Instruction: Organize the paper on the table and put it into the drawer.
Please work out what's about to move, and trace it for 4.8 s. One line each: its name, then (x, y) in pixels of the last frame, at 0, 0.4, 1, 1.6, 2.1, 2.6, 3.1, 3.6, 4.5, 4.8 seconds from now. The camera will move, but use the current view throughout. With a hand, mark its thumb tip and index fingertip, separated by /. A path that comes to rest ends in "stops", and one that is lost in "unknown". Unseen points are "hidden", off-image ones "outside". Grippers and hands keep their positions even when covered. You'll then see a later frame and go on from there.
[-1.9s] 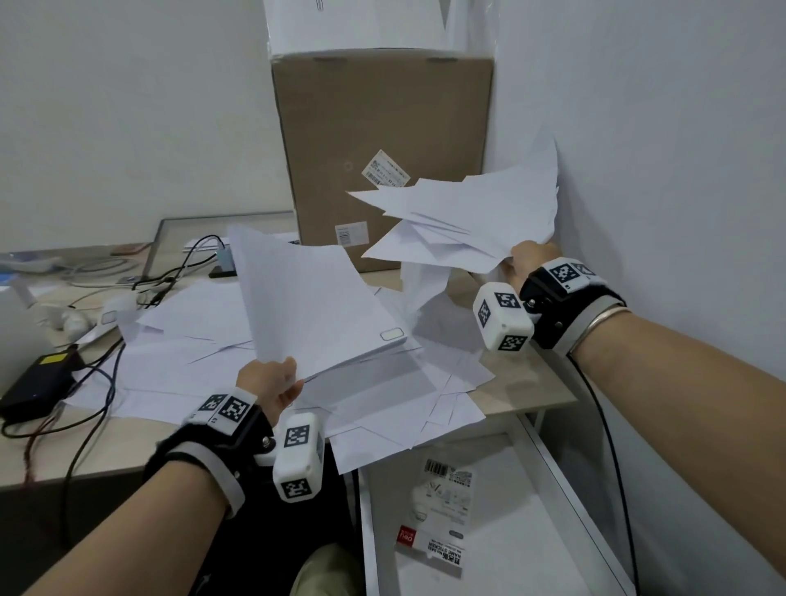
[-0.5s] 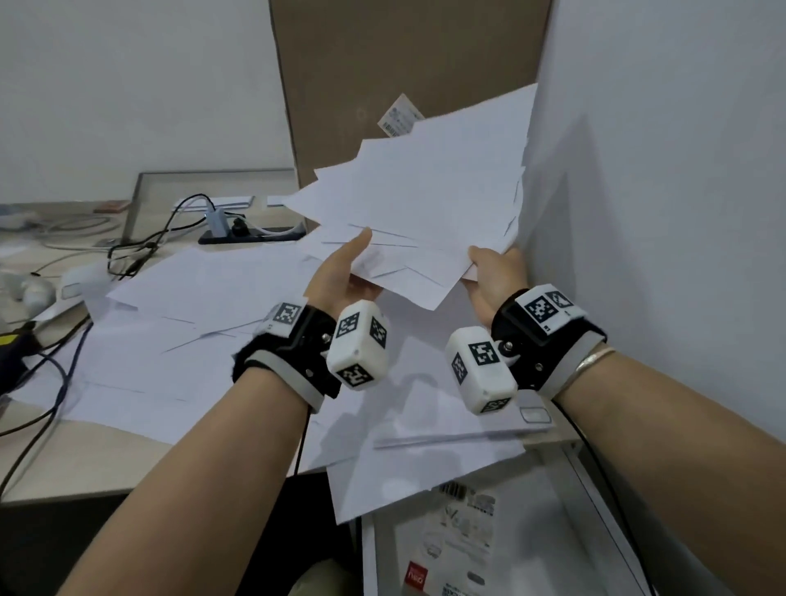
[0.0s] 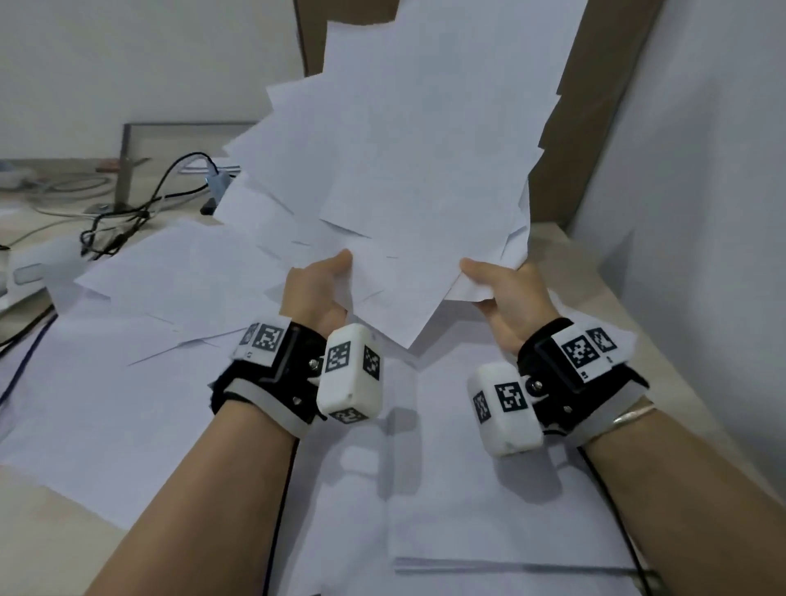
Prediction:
large fanned bunch of white sheets: (405, 166) (406, 159) (440, 162) (438, 196) (451, 201) (461, 207) (438, 243) (394, 270) (417, 222) (402, 216)
left hand: (354, 259)/(356, 265) (340, 250)/(338, 236) (324, 224)/(340, 219) (312, 210)/(339, 218) (319, 239)/(310, 238) (365, 241)/(341, 224) (362, 266)/(365, 274) (321, 275)/(319, 285) (347, 253)/(363, 262) (340, 256)/(346, 247)
right hand: (459, 267)/(466, 248) (477, 267)/(477, 243) (489, 256)/(492, 237) (500, 264)/(492, 241) (506, 262)/(500, 240) (502, 262)/(498, 245) (498, 259)/(485, 258) (492, 303)/(483, 284) (500, 262)/(489, 252) (501, 260)/(487, 253)

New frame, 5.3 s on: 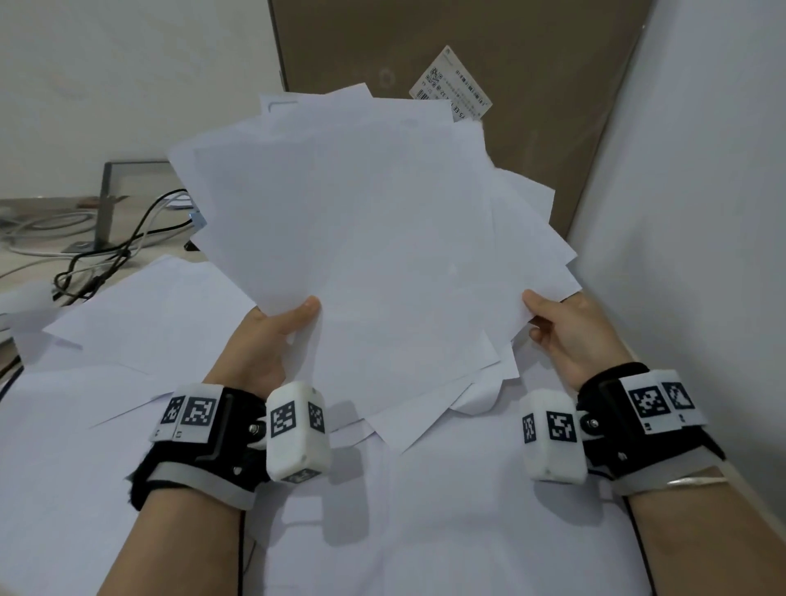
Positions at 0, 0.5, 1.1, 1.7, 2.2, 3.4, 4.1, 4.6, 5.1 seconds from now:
large fanned bunch of white sheets: (381, 258) (395, 257) (416, 297) (410, 300) (424, 315) (437, 317) (436, 316) (439, 310) (464, 299)
left hand: (316, 301)/(321, 293) (312, 280)/(325, 284) (351, 329)/(361, 322) (329, 301)/(342, 294) (342, 309)/(362, 320) (351, 337)/(361, 334) (348, 333)/(360, 333) (350, 315)/(364, 332) (353, 330)/(366, 344)
right hand: (522, 292)/(521, 287) (537, 268)/(522, 253) (546, 269)/(532, 253) (539, 288)/(532, 270) (547, 290)/(546, 287) (565, 278)/(563, 274) (568, 295)/(564, 291) (581, 272)/(572, 271) (654, 252)/(643, 253)

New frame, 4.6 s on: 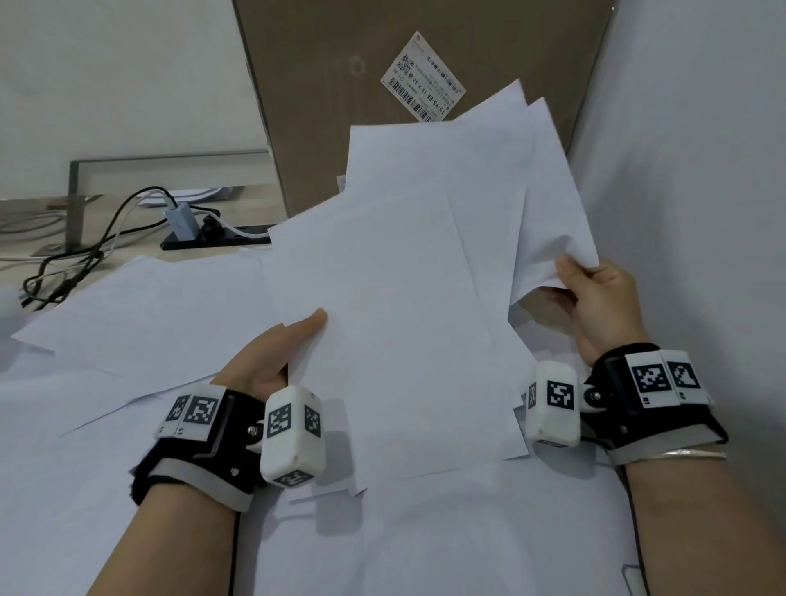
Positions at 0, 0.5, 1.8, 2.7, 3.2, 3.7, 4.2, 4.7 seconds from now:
large fanned bunch of white sheets: (418, 301) (441, 289) (429, 326) (416, 327) (385, 336) (398, 304) (397, 266) (400, 343)
left hand: (327, 310)/(343, 326) (332, 325)/(346, 338) (331, 333)/(340, 337) (324, 336)/(329, 339) (327, 342)/(332, 339) (323, 322)/(333, 307) (327, 302)/(335, 291) (334, 333)/(342, 320)
right hand: (556, 258)/(548, 258) (626, 236)/(616, 237) (555, 291)/(546, 309) (541, 312)/(559, 310) (484, 325)/(478, 312) (483, 317)/(469, 304) (480, 305)/(471, 276) (471, 333)/(464, 298)

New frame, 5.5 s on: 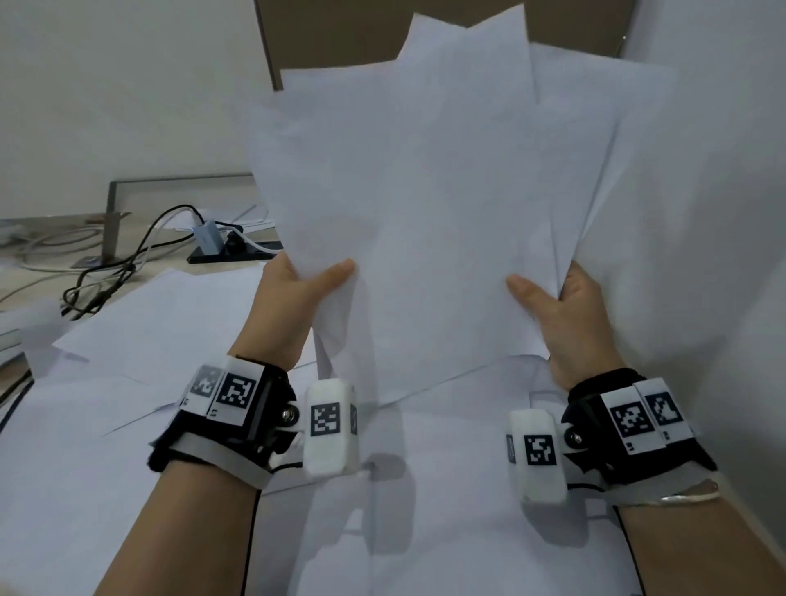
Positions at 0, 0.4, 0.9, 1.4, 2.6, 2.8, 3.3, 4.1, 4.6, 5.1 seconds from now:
large fanned bunch of white sheets: (436, 221) (431, 196) (441, 192) (411, 263) (307, 289) (280, 311) (314, 331) (312, 361) (421, 412) (458, 281)
few loose white sheets: hidden hidden hidden hidden (423, 324) (423, 324) (408, 311) (458, 254) (464, 422) (478, 248)
left hand: (348, 264)/(349, 243) (346, 232)/(341, 212) (352, 207)/(352, 184) (349, 221)/(347, 192) (268, 355)/(249, 361) (247, 375)/(232, 383) (273, 381)/(257, 388) (271, 396)/(282, 408) (357, 444)/(369, 436) (366, 401)/(378, 365)
right hand: (509, 277)/(514, 257) (507, 253)/(525, 225) (505, 225)/(508, 214) (467, 274)/(463, 244) (486, 332)/(489, 348) (463, 362)/(484, 370) (421, 343)/(441, 356) (571, 316)/(571, 307) (560, 429)/(560, 434) (574, 351)/(555, 302)

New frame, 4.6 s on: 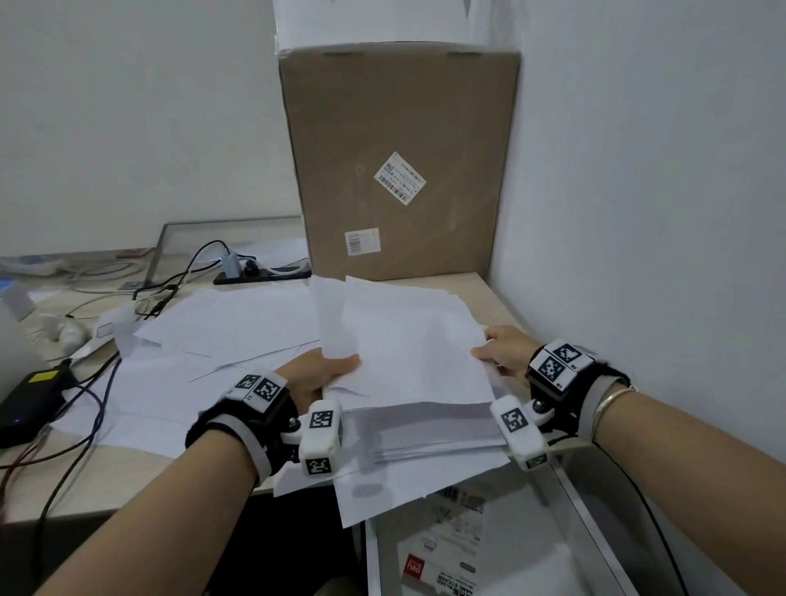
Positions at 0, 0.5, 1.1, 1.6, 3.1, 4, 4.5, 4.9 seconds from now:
neat stack of white paper: (442, 428) (442, 428) (442, 428) (442, 428) (442, 428) (452, 341) (407, 332) (342, 324)
large fanned bunch of white sheets: (393, 347) (408, 266) (408, 296) (408, 303) (453, 379) hidden hidden hidden
few loose white sheets: (415, 342) (414, 247) hidden hidden hidden hidden hidden hidden
fanned bunch of white sheets: hidden hidden hidden hidden (427, 460) (427, 460) (427, 460) (435, 410)
left hand: (358, 358)/(364, 362) (364, 326)/(370, 311) (359, 250)/(355, 241) (379, 297)/(365, 282) (426, 389)/(400, 383) (404, 388)/(409, 377) (364, 371)/(371, 367) (312, 370)/(313, 359)
right hand: (471, 353)/(472, 357) (465, 299)/(459, 279) (462, 286)/(463, 271) (440, 333)/(453, 307) (514, 402)/(528, 393) (517, 391)/(510, 395) (480, 346)/(474, 353) (490, 389)/(504, 394)

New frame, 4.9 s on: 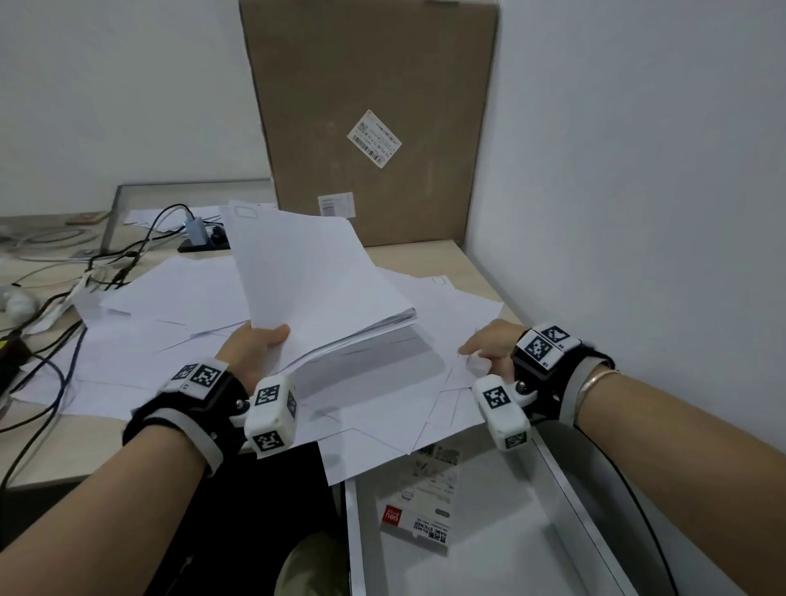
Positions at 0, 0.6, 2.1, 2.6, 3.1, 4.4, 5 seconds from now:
neat stack of white paper: (317, 289) (308, 294) (353, 324) (438, 350) (442, 381) stops
fanned bunch of white sheets: (411, 369) (399, 361) (522, 178) (506, 214) (414, 256) (396, 206) (394, 248)
left hand: (287, 333)/(288, 323) (281, 337)/(283, 329) (317, 359)/(314, 356) (408, 362)/(402, 368) (251, 277)/(261, 291) (278, 249)/(276, 237) (282, 257)/(280, 258)
right hand: (465, 349)/(478, 354) (424, 343)/(443, 346) (542, 244)/(542, 241) (543, 276)/(537, 264) (504, 295)/(497, 289) (495, 250)/(487, 249) (483, 253)/(482, 256)

